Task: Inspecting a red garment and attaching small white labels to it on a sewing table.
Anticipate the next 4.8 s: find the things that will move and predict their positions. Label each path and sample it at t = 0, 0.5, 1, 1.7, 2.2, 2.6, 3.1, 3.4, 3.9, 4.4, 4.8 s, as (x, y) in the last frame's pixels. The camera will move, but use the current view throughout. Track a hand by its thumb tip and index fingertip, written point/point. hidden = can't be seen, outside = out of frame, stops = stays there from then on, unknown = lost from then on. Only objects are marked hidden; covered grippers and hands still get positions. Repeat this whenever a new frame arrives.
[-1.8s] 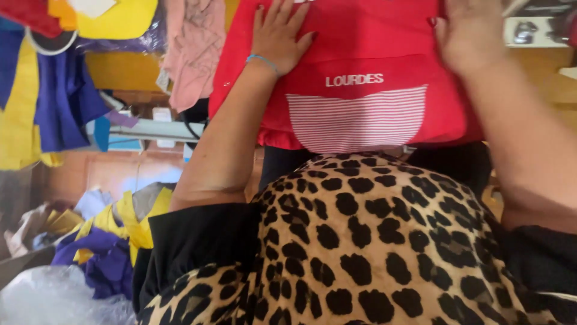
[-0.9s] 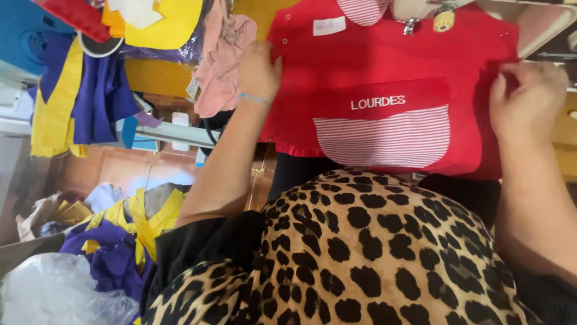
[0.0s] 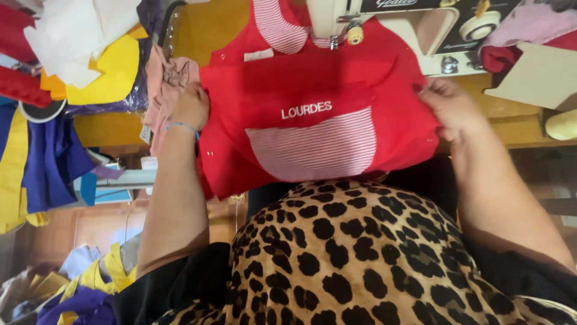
striped pocket piece embroidered LOURDES: (311, 134) (310, 141) (314, 142) (309, 136) (310, 135) (316, 138) (319, 138) (319, 136) (318, 136) (320, 132) (323, 131)
left hand: (195, 82)/(195, 89) (219, 66)/(219, 60) (217, 74)/(210, 74) (215, 68)/(210, 73) (212, 63)/(208, 70) (221, 59)/(214, 63) (222, 50)/(222, 39) (266, 25)/(258, 29) (241, 43)/(242, 36) (233, 83)/(226, 64) (221, 61)/(212, 69)
right hand: (418, 88)/(418, 90) (388, 115)/(407, 74) (390, 116)/(393, 108) (393, 116)/(392, 95) (399, 76)/(402, 61) (410, 64)/(403, 61) (417, 69)/(412, 59) (414, 66)/(412, 56) (411, 64)/(410, 60) (411, 60)/(413, 55) (413, 60)/(413, 49)

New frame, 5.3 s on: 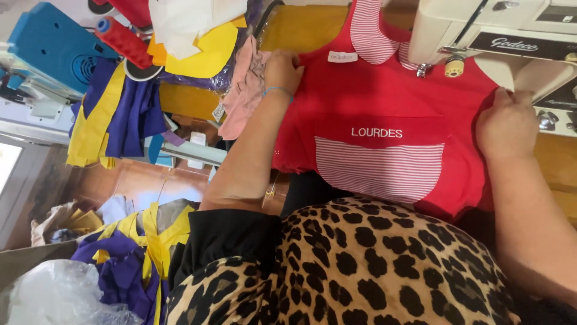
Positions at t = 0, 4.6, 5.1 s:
red smock with striped collar: (386, 105) (395, 120) (398, 117)
striped pocket piece embroidered LOURDES: (379, 157) (391, 171) (394, 169)
left hand: (301, 68)/(295, 68) (286, 147)/(276, 159) (303, 93)/(293, 97)

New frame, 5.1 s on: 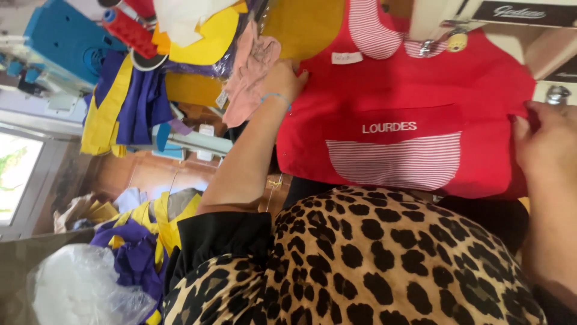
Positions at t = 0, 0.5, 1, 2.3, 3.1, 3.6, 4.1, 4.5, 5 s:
red smock with striped collar: (401, 97) (399, 100) (397, 102) (387, 100) (395, 93) (403, 89) (400, 85) (388, 87) (396, 81)
striped pocket piece embroidered LOURDES: (393, 148) (409, 143) (410, 141) (391, 122) stops
left hand: (304, 76)/(294, 80) (306, 65)/(303, 62) (311, 69)/(307, 63) (378, 109)/(385, 84) (380, 83)/(387, 61) (369, 97)/(384, 76) (374, 71)/(379, 45) (357, 70)/(348, 43) (356, 57)/(344, 29)
right hand: (518, 116)/(530, 100) (520, 118)/(533, 100) (492, 103)/(508, 76) (435, 92)/(445, 65) (435, 77)/(451, 52) (441, 70)/(457, 60) (428, 72)/(448, 47) (419, 77)/(451, 52) (439, 62)/(469, 35)

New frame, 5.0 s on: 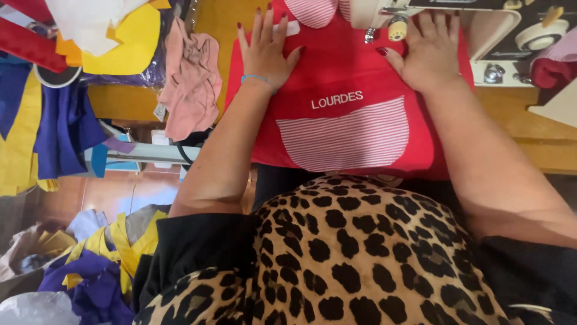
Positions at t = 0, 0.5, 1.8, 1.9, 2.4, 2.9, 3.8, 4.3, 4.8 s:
red smock with striped collar: (343, 72) (343, 80) (343, 80) (343, 80) (343, 80) (343, 80) (348, 68) (336, 91) (336, 91)
striped pocket piece embroidered LOURDES: (342, 123) (342, 123) (342, 146) (339, 137) (340, 132) (342, 131) (338, 118) stops
left hand: (299, 49)/(282, 20) (291, 62)/(279, 37) (281, 109)/(270, 121) (283, 101)/(272, 111) (283, 96)/(274, 107) (285, 94)/(273, 101) (297, 61)/(296, 36) (348, 105)/(352, 75) (313, 101)/(302, 68)
right hand: (382, 49)/(408, 18) (400, 54)/(409, 62) (413, 111)/(416, 104) (404, 98)/(407, 94) (405, 97)/(407, 97) (403, 92)/(410, 92) (403, 56)/(399, 38) (358, 109)/(362, 75) (366, 111)/(381, 72)

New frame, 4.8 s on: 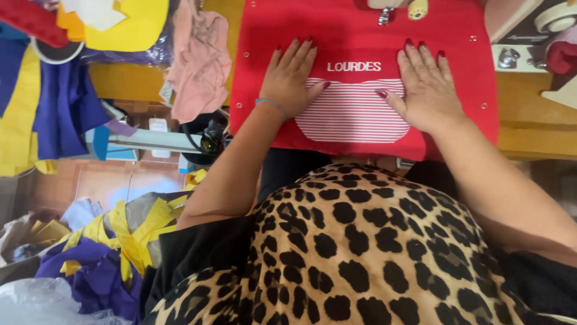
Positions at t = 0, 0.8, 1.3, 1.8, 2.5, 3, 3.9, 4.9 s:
right hand: (382, 89)/(399, 49) (377, 90)/(398, 50) (381, 91)/(392, 50) (437, 148)/(426, 135) (410, 138)/(402, 125) (399, 140)/(401, 138) (482, 256)/(490, 261) (434, 97)/(434, 106)

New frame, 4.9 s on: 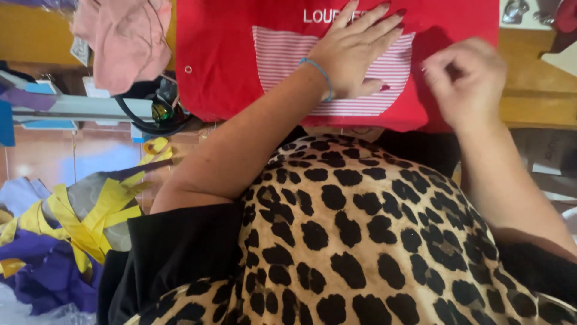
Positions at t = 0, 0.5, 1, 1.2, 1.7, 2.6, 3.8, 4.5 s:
left hand: (382, 87)/(400, 29) (385, 74)/(400, 29) stops
right hand: (434, 52)/(434, 63) (370, 118)/(371, 107) (368, 118)/(368, 113) (361, 113)/(362, 112) (354, 115)/(357, 113) (361, 116)/(362, 111) (381, 116)/(383, 118) (390, 143)/(388, 134)

